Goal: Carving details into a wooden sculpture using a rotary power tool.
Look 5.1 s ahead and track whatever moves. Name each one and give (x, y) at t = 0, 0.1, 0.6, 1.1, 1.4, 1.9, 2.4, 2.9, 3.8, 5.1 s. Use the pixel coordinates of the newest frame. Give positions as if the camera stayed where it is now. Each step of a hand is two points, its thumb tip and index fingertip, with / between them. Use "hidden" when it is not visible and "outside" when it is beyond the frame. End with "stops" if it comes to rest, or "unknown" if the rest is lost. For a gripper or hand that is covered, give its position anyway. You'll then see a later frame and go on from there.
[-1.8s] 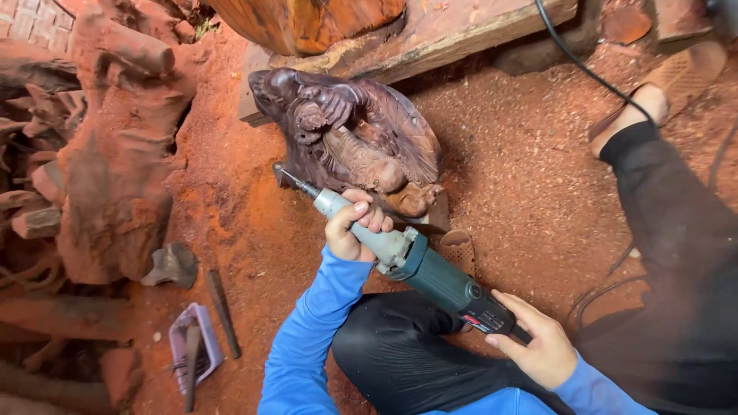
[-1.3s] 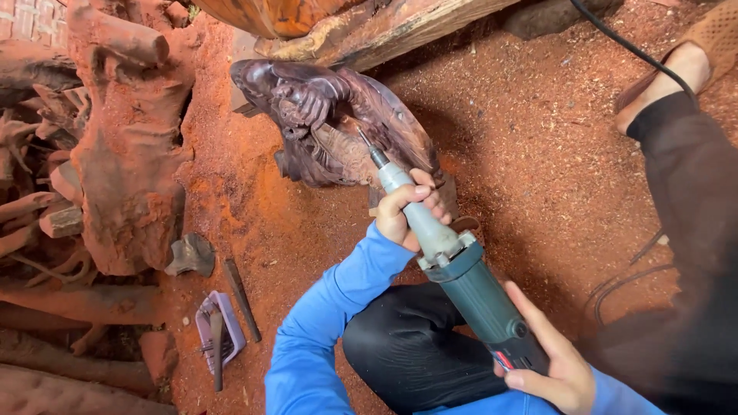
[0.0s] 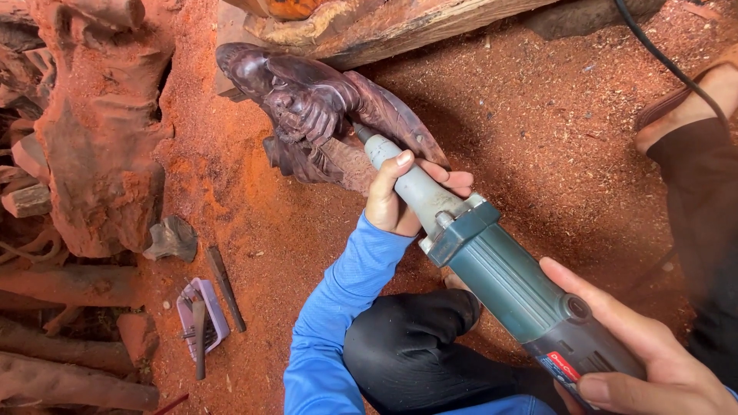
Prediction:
teal and gray rotary die grinder: (470, 242) (472, 242) (474, 243) (472, 247) (471, 248) (468, 255) (460, 262) stops
left hand: (409, 157)/(443, 175) (409, 157)/(443, 176) (415, 160)/(447, 176) stops
right hand: (577, 386)/(543, 264) (580, 387)/(545, 262) (583, 388)/(550, 267) (579, 391)/(548, 266) (575, 390)/(545, 268) (563, 407)/(539, 280) outside/(522, 289) outside/(530, 293) outside/(530, 291) outside/(529, 288)

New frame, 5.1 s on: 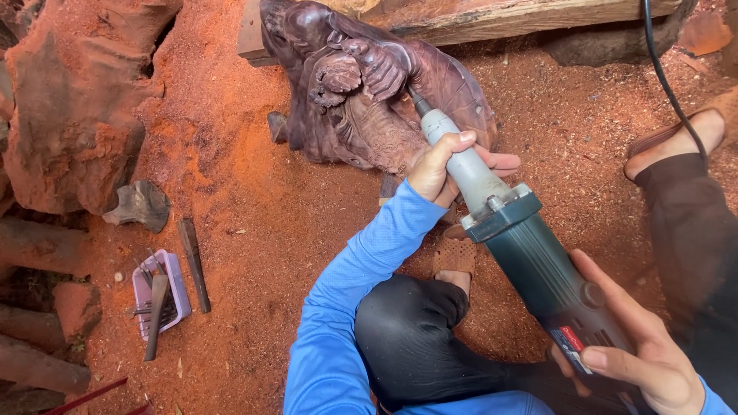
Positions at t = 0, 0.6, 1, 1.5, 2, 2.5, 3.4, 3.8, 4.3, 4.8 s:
left hand: (472, 137)/(493, 161) (469, 134)/(489, 156) (477, 138)/(492, 160) (473, 140)/(491, 163) (473, 142)/(498, 165) (477, 145)/(499, 168) (472, 142)/(490, 164) (471, 139)/(490, 162) (482, 142)/(479, 152) (469, 133)/(493, 160)

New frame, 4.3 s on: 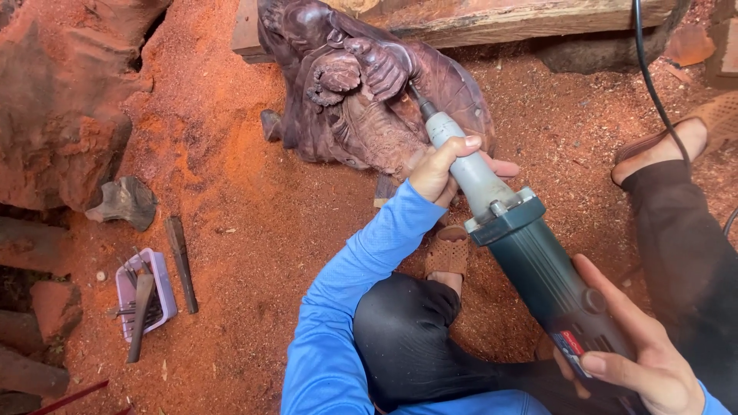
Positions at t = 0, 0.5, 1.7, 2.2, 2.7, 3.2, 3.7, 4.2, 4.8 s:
teal and gray rotary die grinder: (514, 229) (508, 217) (511, 225) (513, 229) (518, 225) (515, 214) (522, 230) (513, 223) (514, 230)
left hand: (480, 141)/(476, 151) (467, 132)/(490, 159) (473, 140)/(480, 152) (477, 142)/(483, 160) (479, 134)/(476, 155) (473, 130)/(488, 155) (488, 139)/(482, 148) (474, 136)/(480, 155) (481, 139)/(477, 147)
right hand: (585, 363)/(579, 256) (582, 343)/(569, 238) (578, 352)/(573, 253) (575, 358)/(575, 258) (591, 357)/(584, 253) (599, 345)/(583, 241) (591, 363)/(590, 265) (580, 351)/(575, 250) (579, 360)/(577, 260)

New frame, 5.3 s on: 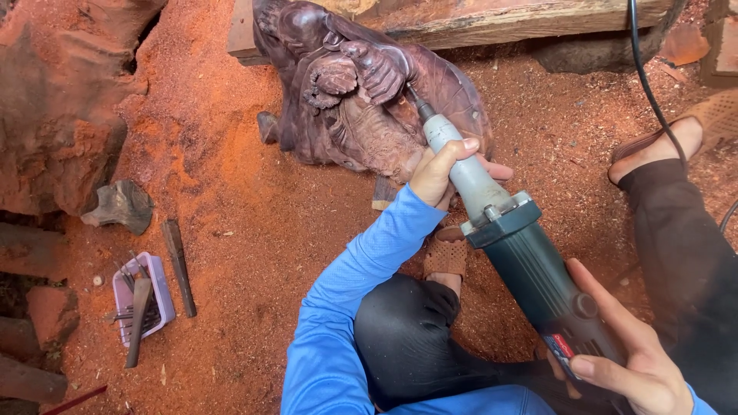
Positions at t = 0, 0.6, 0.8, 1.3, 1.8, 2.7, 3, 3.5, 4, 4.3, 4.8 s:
teal and gray rotary die grinder: (510, 233) (510, 239) (508, 252) (507, 274) (501, 241) (498, 230) (497, 231) (500, 234) (500, 235) (496, 238) (491, 239)
left hand: (477, 144)/(477, 151) (484, 145)/(474, 155) (490, 157)/(487, 167) (479, 179)/(464, 196) (465, 155)/(464, 166) (464, 147)/(469, 148) (464, 147)/(471, 145) (466, 149)/(472, 151) stops
right hand: (573, 363)/(573, 263) (572, 375)/(571, 270) (562, 389)/(567, 287) outside/(576, 309) (554, 373)/(575, 278) (543, 356)/(557, 265) (544, 356)/(559, 267) (544, 363)/(565, 270) (543, 361)/(563, 272) (534, 364)/(557, 274) (516, 364)/(544, 277)

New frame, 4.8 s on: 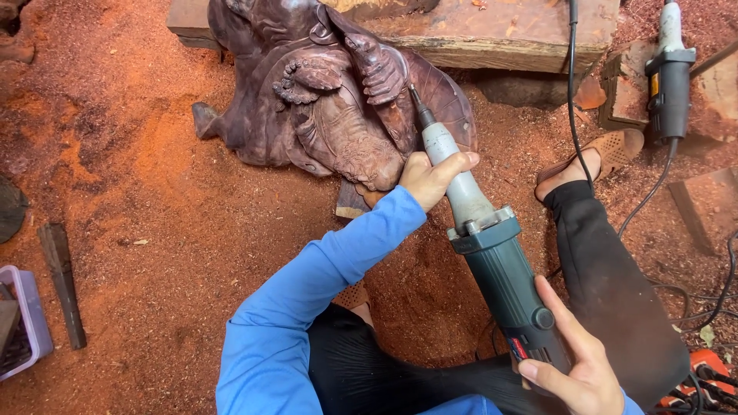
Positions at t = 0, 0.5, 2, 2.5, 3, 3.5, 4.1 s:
left hand: (473, 157)/(472, 162) (469, 160)/(466, 167) (468, 162)/(465, 167) (464, 164)/(459, 170) (466, 163)/(458, 173) (465, 163)/(462, 171) (459, 162)/(461, 165)

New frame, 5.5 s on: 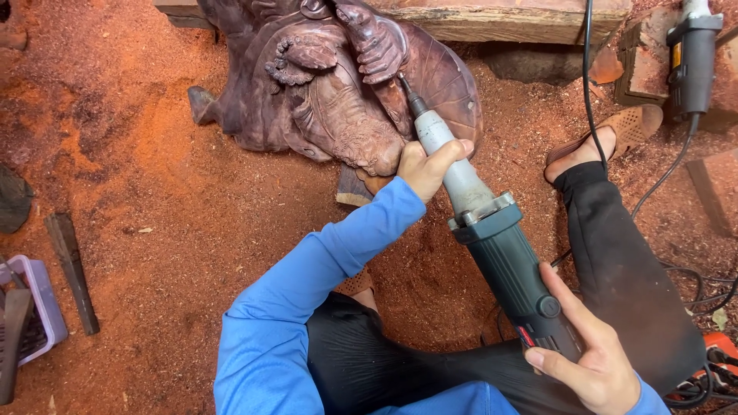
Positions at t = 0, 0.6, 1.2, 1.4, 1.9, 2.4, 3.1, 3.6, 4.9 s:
teal and gray rotary die grinder: (492, 232) (478, 262) (472, 272) (473, 273) (474, 297) (472, 273) (471, 265) stops
left hand: (468, 146)/(467, 149) (479, 173)/(470, 174) (473, 192)/(467, 192) (478, 192)/(469, 190) (462, 228)/(456, 226) (470, 194)/(466, 196) (464, 189)/(456, 179) stops
right hand: (530, 352)/(547, 269) (490, 375)/(504, 302) (483, 379)/(486, 312) (482, 378)/(485, 310) (497, 386)/(495, 324) (481, 375)/(505, 309) (494, 370)/(510, 302) stops

